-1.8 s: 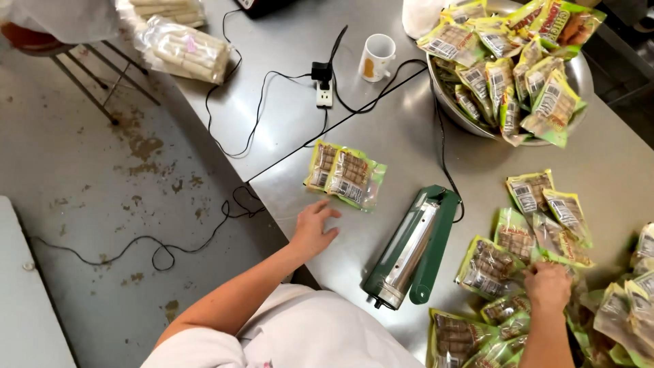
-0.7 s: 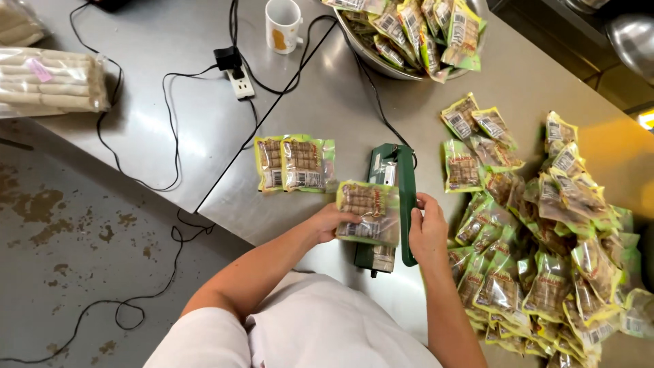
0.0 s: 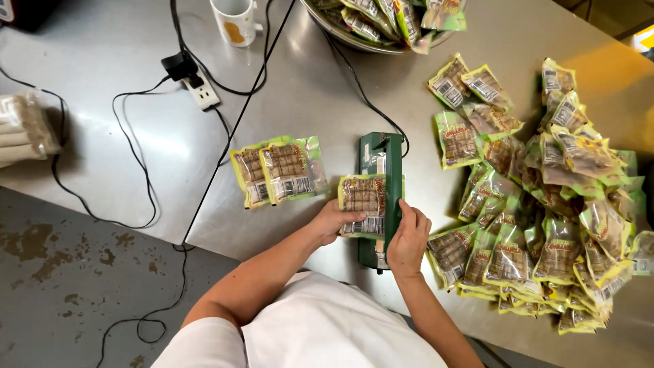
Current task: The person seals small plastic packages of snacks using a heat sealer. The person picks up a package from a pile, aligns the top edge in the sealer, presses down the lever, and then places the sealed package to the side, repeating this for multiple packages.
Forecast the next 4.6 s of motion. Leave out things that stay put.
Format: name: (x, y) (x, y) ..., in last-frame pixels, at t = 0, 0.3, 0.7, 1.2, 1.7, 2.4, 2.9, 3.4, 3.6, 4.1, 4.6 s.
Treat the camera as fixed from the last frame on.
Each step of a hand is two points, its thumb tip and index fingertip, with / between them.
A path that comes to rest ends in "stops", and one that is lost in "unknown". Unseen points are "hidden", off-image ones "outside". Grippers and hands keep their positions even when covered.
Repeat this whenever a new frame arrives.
yellow-green snack packet: (367, 205) (366, 205) (367, 207) (357, 216) (305, 177) (291, 165) stops
yellow-green snack packet: (486, 194) (486, 194) (486, 194) (486, 194) (480, 195) (497, 234) (363, 226) (368, 210) stops
left hand: (367, 218)/(364, 204) (366, 217)/(363, 204) (367, 217)/(362, 202) (350, 221)/(339, 203) (295, 187)/(269, 154) (443, 264)/(436, 191) (354, 233)/(352, 223) (367, 220)/(365, 208) (367, 224)/(365, 208) (367, 222)/(364, 207) (366, 219)/(360, 205)
right hand: (407, 220)/(400, 201) (407, 219)/(399, 200) (406, 219)/(399, 200) (439, 213)/(438, 197) (486, 177)/(479, 163) (549, 203)/(540, 200) (420, 210)/(419, 199) (405, 224)/(401, 207) stops

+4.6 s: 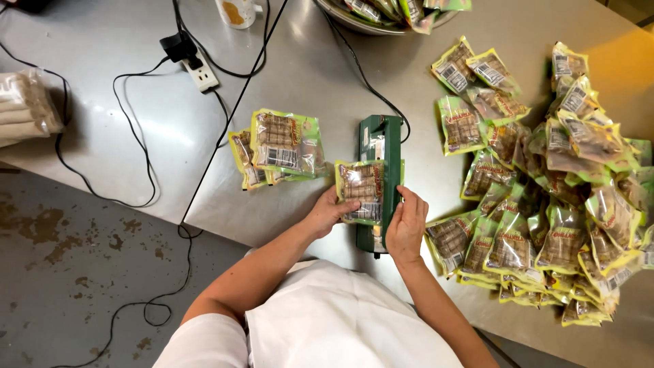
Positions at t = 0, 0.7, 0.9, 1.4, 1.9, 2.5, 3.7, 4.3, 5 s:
yellow-green snack packet: (365, 191) (289, 147) (279, 134) (286, 93) (277, 87) stops
yellow-green snack packet: (478, 248) (478, 248) (486, 253) (500, 271) (405, 222) (360, 195) (362, 187) (337, 195) (257, 157)
yellow-green snack packet: (451, 241) (451, 241) (451, 241) (451, 241) (451, 241) (451, 241) (451, 241) (451, 241) (506, 204)
left hand: (363, 202)/(357, 188) (289, 158)/(257, 118) (281, 180)/(296, 155) (281, 146)/(298, 116) (379, 244)/(392, 204) (358, 206)/(359, 192) (364, 198)/(362, 187) (335, 206)/(323, 189) (421, 233)/(414, 166)
right hand: (403, 203)/(399, 187) (484, 223)/(481, 225) (496, 234)/(491, 231) (522, 245)/(518, 240) (459, 175)/(460, 173) (409, 198)/(404, 185) (405, 199)/(399, 185) (456, 193)/(457, 178) (537, 209)/(530, 204)

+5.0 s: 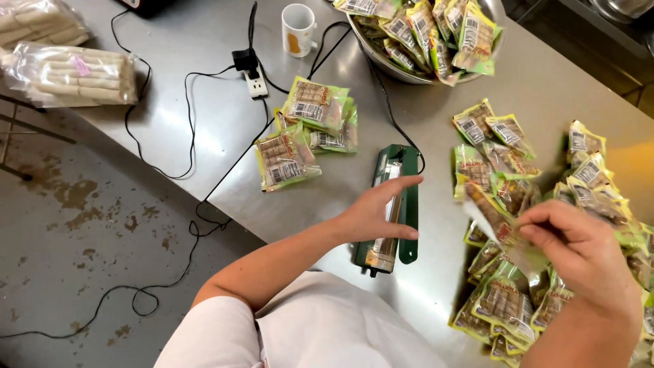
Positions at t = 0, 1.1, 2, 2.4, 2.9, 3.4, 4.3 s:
yellow-green snack packet: (498, 225) (372, 213) (372, 213) (367, 212) (305, 167) (304, 161) (304, 161)
yellow-green snack packet: (474, 123) (474, 123) (474, 123) (474, 123) (474, 123) (479, 123) (505, 193)
yellow-green snack packet: (510, 135) (510, 135) (510, 135) (510, 135) (510, 135) (510, 146) (509, 169)
left hand: (416, 235)/(420, 179) (370, 213)/(372, 202) (370, 211)/(370, 203) (369, 215)/(366, 203) (310, 182)/(282, 140) (273, 226)/(261, 208) (325, 240)/(322, 222)
right hand: (525, 232)/(519, 226) (407, 223)/(406, 207) (405, 221)/(404, 204) (411, 221)/(412, 204) (466, 184)/(464, 182) (486, 108)/(503, 105) (505, 204)/(514, 216)

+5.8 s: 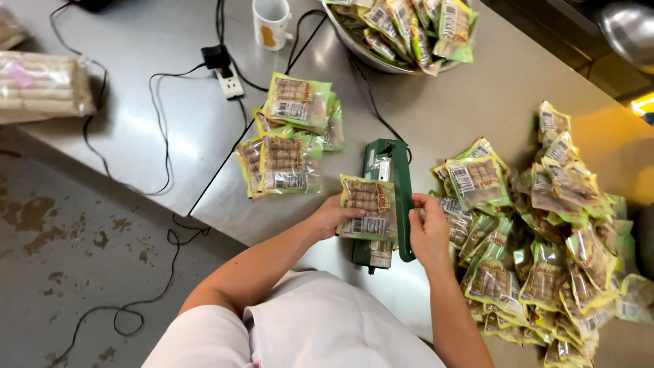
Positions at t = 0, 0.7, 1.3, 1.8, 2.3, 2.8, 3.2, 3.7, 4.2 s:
yellow-green snack packet: (367, 209) (359, 210) (361, 207) (361, 207) (304, 165) (298, 162) stops
yellow-green snack packet: (457, 158) (457, 158) (457, 158) (457, 158) (421, 219) (470, 235) (383, 207) (352, 203) (368, 205)
left hand: (367, 216)/(365, 202) (366, 210)/(365, 194) (366, 210)/(363, 196) (363, 213)/(358, 200) (311, 176)/(278, 140) (407, 248)/(406, 224) (371, 219)/(374, 207) (340, 203)/(340, 197) (368, 204)/(366, 196)
right hand: (412, 210)/(413, 197) (404, 216)/(399, 202) (404, 214)/(399, 201) (407, 217)/(403, 204) (433, 231)/(438, 237) (506, 245)/(517, 247) (418, 231)/(420, 229) (390, 220)/(414, 208) (401, 212)/(401, 199)

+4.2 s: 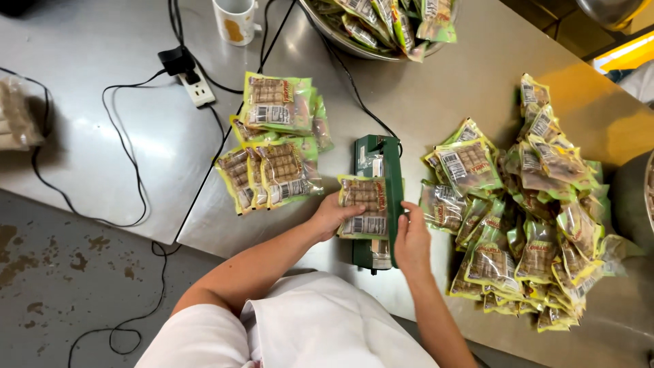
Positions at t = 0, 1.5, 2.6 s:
yellow-green snack packet: (366, 208) (362, 207) (288, 158)
yellow-green snack packet: (468, 166) (468, 166) (384, 199)
left hand: (367, 208)/(364, 198) (367, 215)/(353, 197) (375, 224)/(378, 210)
right hand: (404, 216)/(401, 202) (411, 214)/(408, 200) (425, 229)/(435, 227)

